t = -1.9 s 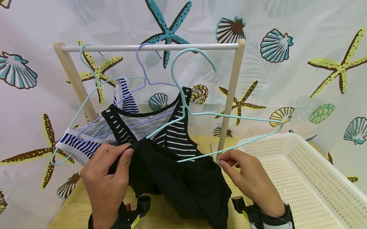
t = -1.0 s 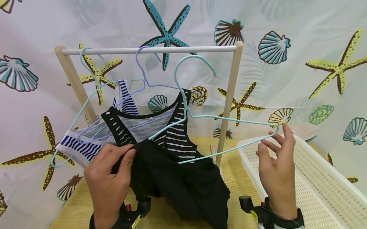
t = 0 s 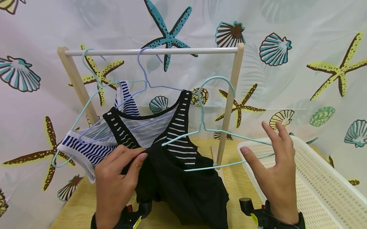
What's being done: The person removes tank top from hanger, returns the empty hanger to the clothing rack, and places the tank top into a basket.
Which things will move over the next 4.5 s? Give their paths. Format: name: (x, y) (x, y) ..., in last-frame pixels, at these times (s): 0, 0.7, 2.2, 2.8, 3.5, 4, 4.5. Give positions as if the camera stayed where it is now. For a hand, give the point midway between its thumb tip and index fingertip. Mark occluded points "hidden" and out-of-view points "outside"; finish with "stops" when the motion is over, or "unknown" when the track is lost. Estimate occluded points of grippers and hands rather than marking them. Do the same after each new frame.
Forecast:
mint green wire hanger: (204, 130) (209, 137) (212, 138) (213, 137) (212, 135) (214, 135) (216, 135)
left hand: (149, 152) (152, 154) (156, 154) stops
right hand: (250, 137) (237, 140) (245, 151) (249, 147) (252, 147) (255, 146) (258, 145)

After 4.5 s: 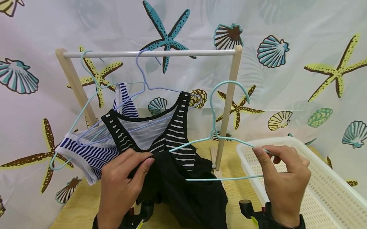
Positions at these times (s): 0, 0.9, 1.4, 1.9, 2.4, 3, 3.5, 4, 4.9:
mint green wire hanger: (214, 137) (225, 134) (227, 133) (228, 134) (228, 133) (227, 133) (224, 133) stops
right hand: (256, 146) (266, 146) (268, 147) (269, 146) (270, 146) (268, 146) stops

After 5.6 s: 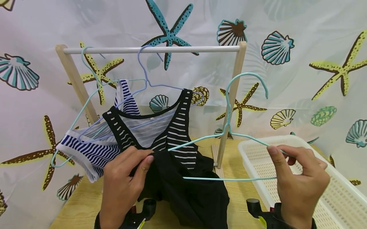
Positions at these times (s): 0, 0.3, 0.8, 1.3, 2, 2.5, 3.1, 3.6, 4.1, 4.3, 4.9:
mint green wire hanger: (228, 133) (229, 134) (235, 132) (240, 131) (257, 135) (273, 142) (290, 144) (297, 141) (292, 136) (292, 134) (282, 133)
black tank top: (185, 190) (184, 190) (185, 189) (183, 188) (192, 198) (196, 220) (194, 226) (190, 214) (183, 206) stops
left hand: (156, 154) (154, 153) (151, 151) (147, 151) (154, 155) (156, 173) (156, 176) (161, 161) (154, 154) (154, 156) (162, 162)
right hand: (271, 145) (271, 146) (277, 145) (281, 146) (301, 154) (317, 161) (328, 165) (339, 163) (333, 158) (332, 158) (323, 155)

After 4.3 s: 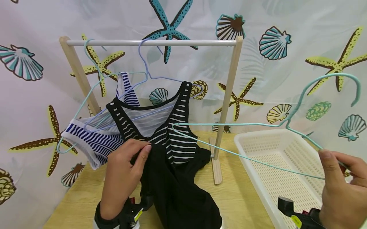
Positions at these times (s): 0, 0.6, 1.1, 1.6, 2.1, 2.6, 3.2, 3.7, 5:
mint green wire hanger: (284, 127) (275, 126) (274, 126) (272, 126) (271, 126) (268, 126) (264, 126) (258, 126) (224, 135)
black tank top: (177, 189) (178, 189) (181, 188) (185, 191) (188, 193) (185, 190) stops
left hand: (153, 145) (161, 151) (170, 150) (179, 157) (190, 160) (190, 158) (178, 154) (159, 141) (170, 153)
right hand: (319, 149) (311, 146) (310, 147) (308, 147) (307, 147) (305, 146) (300, 146) (295, 144) (266, 147)

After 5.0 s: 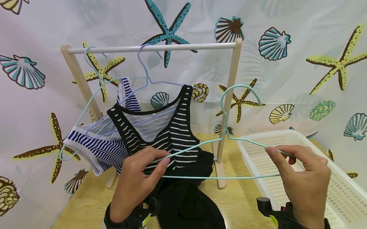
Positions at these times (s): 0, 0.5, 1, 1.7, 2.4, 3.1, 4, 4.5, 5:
mint green wire hanger: (225, 137) (221, 139) (222, 139) (220, 137) (218, 136) (201, 131) (176, 118) (148, 114) (152, 109)
left hand: (171, 157) (169, 156) (167, 161) (167, 157) (164, 157) (150, 155) (132, 151) (111, 150) (117, 144)
right hand: (268, 148) (264, 149) (264, 148) (262, 147) (260, 145) (265, 140) (265, 132) (243, 132) (229, 127)

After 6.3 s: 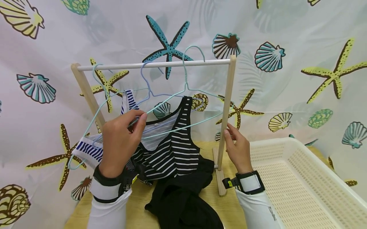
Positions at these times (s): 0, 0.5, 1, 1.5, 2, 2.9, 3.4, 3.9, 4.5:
mint green wire hanger: (186, 91) (193, 92) (198, 93) (201, 93) stops
left hand: (149, 115) (159, 113) (166, 116) (169, 118) (167, 125) (187, 164) (192, 174) (193, 182) (195, 201)
right hand: (225, 127) (223, 126) (222, 126) (223, 127) (222, 127) (222, 127) (222, 126) (238, 137) (288, 157)

